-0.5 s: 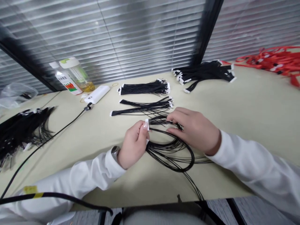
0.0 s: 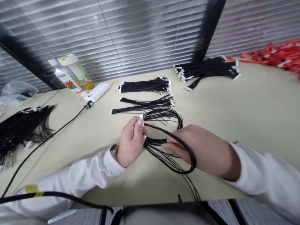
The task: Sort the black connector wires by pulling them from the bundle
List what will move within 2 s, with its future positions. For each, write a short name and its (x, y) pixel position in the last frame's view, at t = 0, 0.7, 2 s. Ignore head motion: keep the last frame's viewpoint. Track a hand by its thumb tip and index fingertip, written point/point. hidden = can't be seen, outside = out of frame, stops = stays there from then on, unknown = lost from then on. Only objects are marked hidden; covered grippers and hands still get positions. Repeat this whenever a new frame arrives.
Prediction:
looped black wire bundle with white connectors: (164, 142) (165, 144) (168, 147)
left hand: (141, 119)/(144, 132) (142, 121)/(145, 134) (146, 123)/(147, 138)
right hand: (166, 145)/(179, 153) (161, 145)/(167, 153) (171, 130)/(177, 140)

